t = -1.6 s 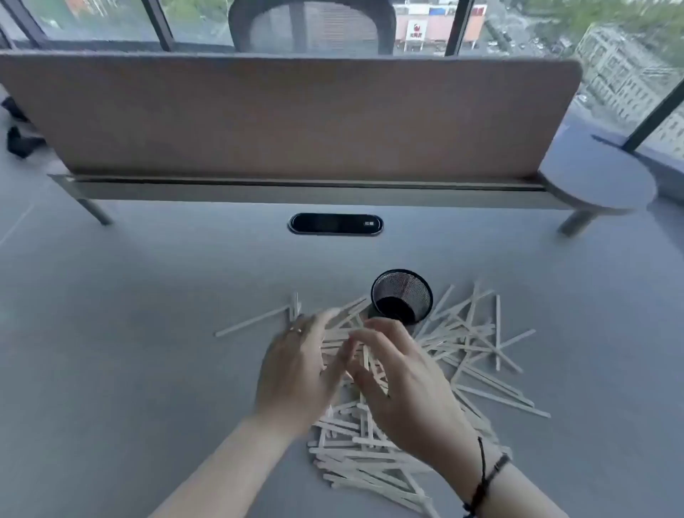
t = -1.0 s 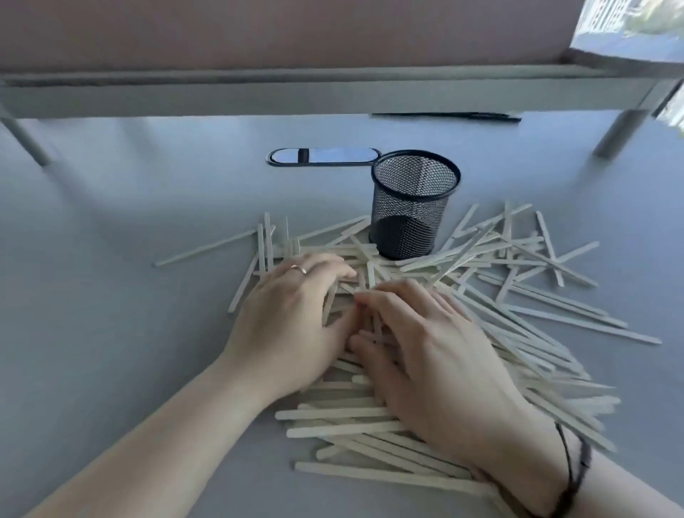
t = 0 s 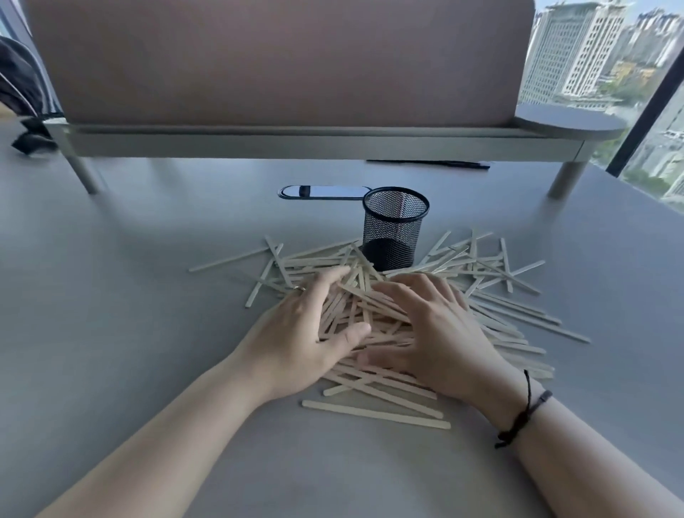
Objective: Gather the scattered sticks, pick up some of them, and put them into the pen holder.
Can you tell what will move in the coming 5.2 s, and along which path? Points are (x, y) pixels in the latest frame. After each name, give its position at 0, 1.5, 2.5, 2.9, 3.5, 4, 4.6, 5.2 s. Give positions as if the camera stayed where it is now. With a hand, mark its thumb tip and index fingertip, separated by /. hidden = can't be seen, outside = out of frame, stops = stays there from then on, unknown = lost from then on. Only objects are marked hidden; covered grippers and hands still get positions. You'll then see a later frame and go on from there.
pile of wooden sticks: (390, 315) (398, 299) (403, 293) (398, 294) (400, 297) (397, 299) (414, 297) (381, 298)
bundle of wooden sticks: hidden hidden (323, 313) (305, 308) (270, 310) (260, 270) (287, 295) (285, 286)
bundle of wooden sticks: hidden hidden hidden hidden hidden hidden (407, 317) (423, 305)
left hand: (369, 329)/(354, 263) (374, 340)/(349, 267) (307, 312)/(324, 296) (310, 296)/(304, 292) (320, 298)/(271, 323) (306, 252)/(287, 303) (315, 283)/(295, 311) (315, 278)/(313, 308)
right hand: (356, 357)/(370, 282) (373, 307)/(422, 302) (377, 304)/(403, 309) (375, 323)/(373, 298) (386, 296)/(386, 280) (369, 376)/(380, 270) (365, 330)/(383, 308) (372, 316)/(427, 308)

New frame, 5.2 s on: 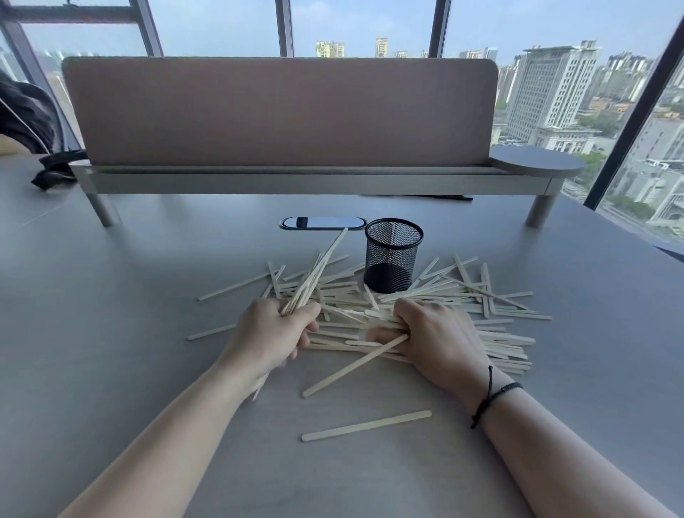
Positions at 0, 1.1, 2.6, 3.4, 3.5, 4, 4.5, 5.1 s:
bundle of wooden sticks: (289, 310) (262, 302) (272, 310) (283, 308) (283, 309) (274, 306) (295, 279) (391, 230)
bundle of wooden sticks: (411, 326) (430, 286) (445, 312) (415, 195) (405, 208) (397, 250) stops
left hand: (315, 303)/(314, 330) (300, 276)/(277, 317) (310, 277)/(299, 321) (313, 288)/(284, 334) (314, 287)/(283, 333) (306, 284)/(290, 328) (327, 248)/(297, 289) (401, 179)/(383, 191)
right hand: (367, 336)/(415, 329) (380, 275)/(425, 301) (427, 255)/(441, 305) (402, 140)/(413, 172) (388, 157)/(397, 183) (390, 185)/(393, 179) (365, 389)/(364, 322) (384, 380)/(379, 316)

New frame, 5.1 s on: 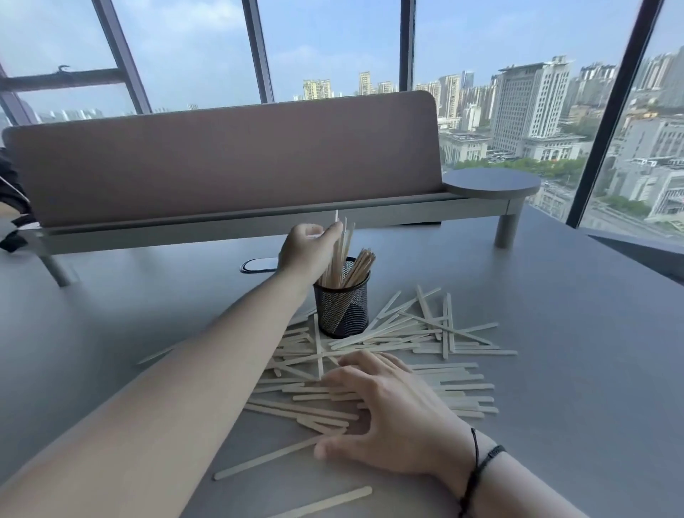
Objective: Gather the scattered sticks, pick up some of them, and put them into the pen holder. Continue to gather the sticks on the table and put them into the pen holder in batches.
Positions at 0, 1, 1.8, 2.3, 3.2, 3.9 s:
pile of wooden sticks: (363, 368) (359, 372) (340, 380) (346, 371) stops
bundle of wooden sticks: hidden hidden hidden (272, 397) (280, 398) (266, 382)
left hand: (340, 219)/(328, 231) (293, 452)/(288, 346) (297, 439)/(272, 350) (302, 426)/(294, 380) (285, 401)/(289, 399) (268, 388)/(277, 392)
right hand: (313, 455)/(318, 372) (380, 348)/(412, 317) (317, 427)/(334, 338) (311, 445)/(330, 355) (318, 430)/(339, 341) (329, 423)/(350, 330)

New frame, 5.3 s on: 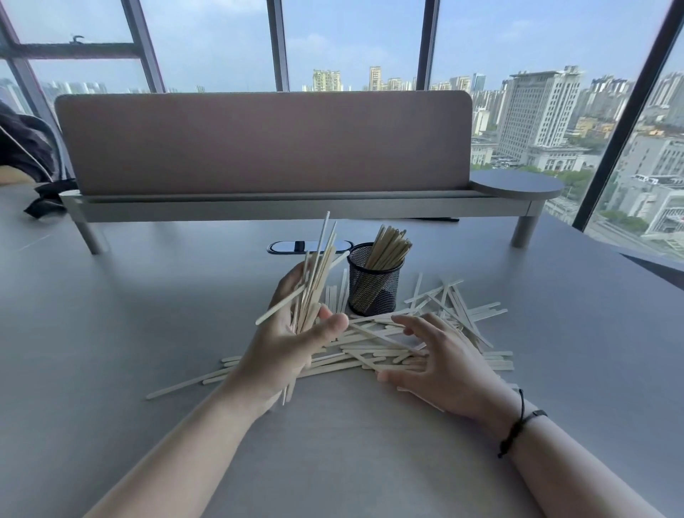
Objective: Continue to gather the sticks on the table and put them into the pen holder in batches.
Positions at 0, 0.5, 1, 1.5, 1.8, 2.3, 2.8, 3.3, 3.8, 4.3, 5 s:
pile of wooden sticks: (379, 340) (379, 340) (384, 346) (384, 343) (382, 341) (388, 348) (386, 350) (388, 345) (376, 357) stops
bundle of wooden sticks: (305, 310) (291, 310) (297, 311) (304, 309) (296, 312) (310, 319) (321, 332) (308, 326) (300, 323) (295, 324) (258, 313)
bundle of wooden sticks: hidden hidden hidden hidden hidden hidden (407, 353) (402, 350) (393, 351) (408, 345) (421, 253)
left hand: (347, 320)/(324, 259) (266, 278)/(312, 276) (287, 290)/(305, 266) (294, 297)/(314, 326) (285, 279)/(307, 341) (335, 307)/(321, 345) (346, 314)/(311, 357) (332, 305)/(345, 312) (319, 306)/(333, 336) (318, 303)/(329, 331) (285, 281)/(300, 314)
right hand: (378, 377)/(388, 314) (378, 375)/(387, 316) (405, 396)/(411, 312) (383, 374)/(402, 323) (379, 375)/(407, 341) (411, 398)/(412, 302) (372, 382)/(390, 336) (364, 379)/(392, 339) (358, 375)/(396, 345) (364, 361)/(410, 346) (383, 230)/(422, 281)

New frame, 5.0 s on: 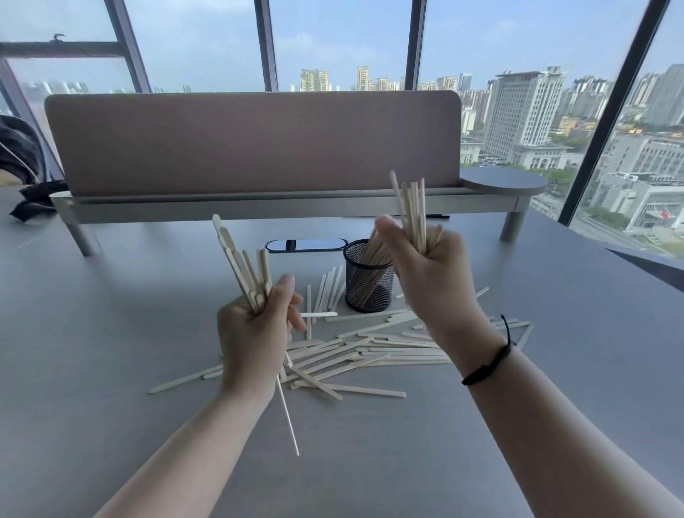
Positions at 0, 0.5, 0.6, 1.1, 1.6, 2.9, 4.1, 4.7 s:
bundle of wooden sticks: (260, 308) (275, 310) (275, 313) (274, 313) (271, 311) (332, 284) (355, 260) (366, 261)
bundle of wooden sticks: (417, 246) (399, 294) (393, 305) (392, 329) (389, 220) (381, 261) hidden hidden
left hand: (285, 276)/(301, 307) (301, 280)/(315, 314) (301, 281)/(314, 317) (298, 282)/(318, 308) (294, 285)/(311, 315) (355, 259)/(366, 297) (379, 200)/(353, 251) (387, 185)/(378, 189)
right hand: (380, 224)/(418, 272) (367, 263)/(389, 313) (355, 276)/(387, 323) (351, 295)/(390, 332) (378, 162)/(390, 198) (341, 342)/(344, 342) (435, 272)/(384, 290) (407, 277)/(370, 310)

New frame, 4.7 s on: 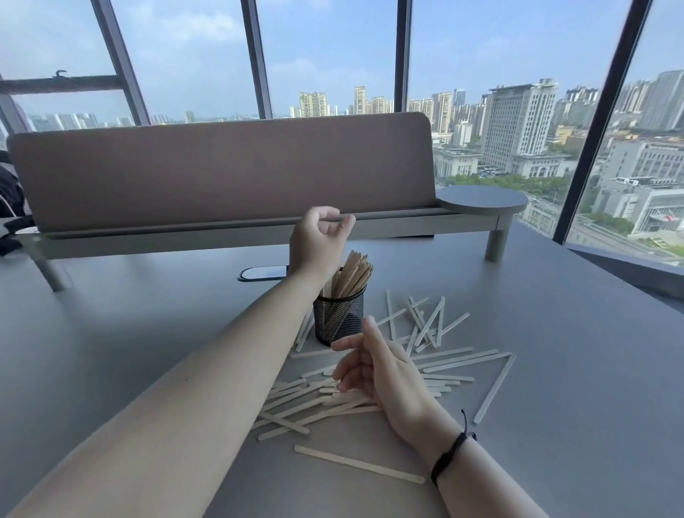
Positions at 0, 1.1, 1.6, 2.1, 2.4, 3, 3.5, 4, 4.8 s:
pile of wooden sticks: (353, 387) (333, 393) (323, 414) (332, 410) (348, 412) (347, 419) (340, 409) (331, 394) (333, 403)
left hand: (350, 214)/(342, 218) (312, 383)/(300, 359) (260, 515)/(278, 384) (276, 511)/(279, 381) (328, 508)/(321, 372) (327, 430)/(308, 367) (336, 478)/(325, 373) (336, 453)/(326, 366) (334, 444)/(313, 356)
right hand: (363, 316)/(331, 350) (360, 324)/(338, 354) (394, 310)/(396, 328) (382, 328)/(385, 312) (387, 336)/(407, 337) (398, 480)/(390, 369) (369, 456)/(365, 381) (322, 413)/(334, 372) (349, 378)/(363, 369)

